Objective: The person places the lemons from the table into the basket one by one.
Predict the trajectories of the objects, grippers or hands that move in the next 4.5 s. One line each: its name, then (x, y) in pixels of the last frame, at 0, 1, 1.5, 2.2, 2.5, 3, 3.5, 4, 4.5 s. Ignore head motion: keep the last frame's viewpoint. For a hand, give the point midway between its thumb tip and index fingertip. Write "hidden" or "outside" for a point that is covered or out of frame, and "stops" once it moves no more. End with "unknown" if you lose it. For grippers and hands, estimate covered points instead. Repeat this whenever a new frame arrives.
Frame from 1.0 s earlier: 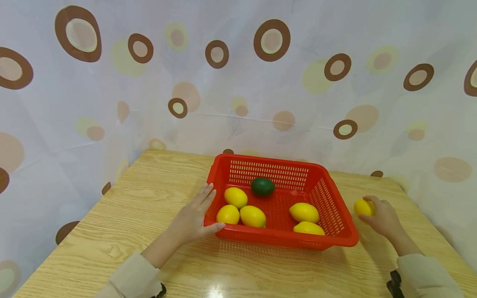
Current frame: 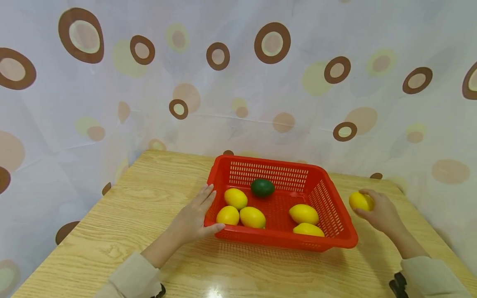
yellow lemon: (361, 202) (360, 193) (358, 189) (344, 186) (335, 188) (324, 191) (309, 197) (294, 210) (286, 219)
right hand: (357, 199) (356, 190) (354, 187) (340, 185) (332, 186) (320, 190) (306, 196) (291, 209) (284, 217)

